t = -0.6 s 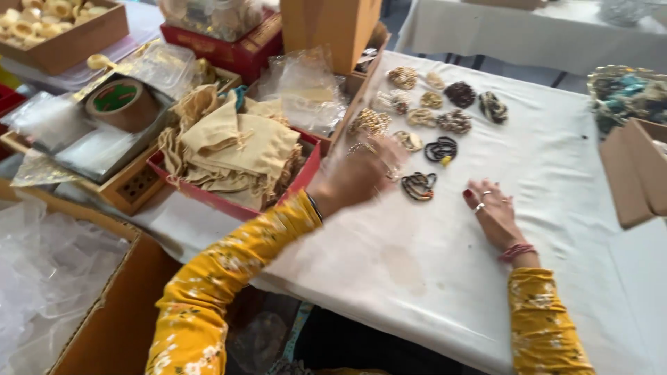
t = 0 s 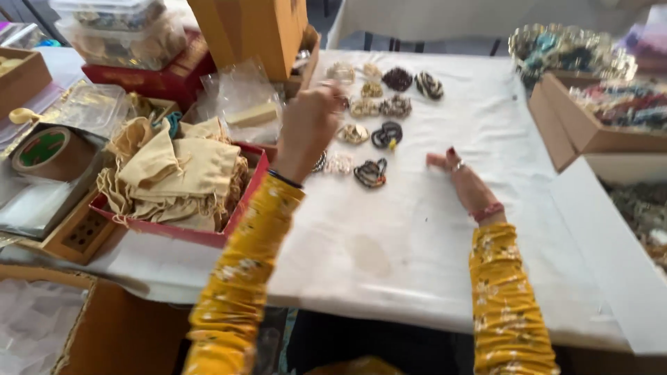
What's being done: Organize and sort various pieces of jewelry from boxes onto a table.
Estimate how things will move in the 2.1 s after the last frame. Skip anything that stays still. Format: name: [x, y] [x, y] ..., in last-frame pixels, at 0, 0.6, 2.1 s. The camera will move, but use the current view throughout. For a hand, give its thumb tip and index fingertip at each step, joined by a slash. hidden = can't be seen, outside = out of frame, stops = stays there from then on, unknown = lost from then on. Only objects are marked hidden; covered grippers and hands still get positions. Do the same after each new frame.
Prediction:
small clear plastic bag: [339, 83] [397, 202] [377, 165]
left hand: [333, 103]/[333, 105] [385, 191]/[405, 179] [370, 154]/[381, 149]
right hand: [446, 156]/[421, 165] [434, 169]/[418, 171] [424, 165]/[419, 166]

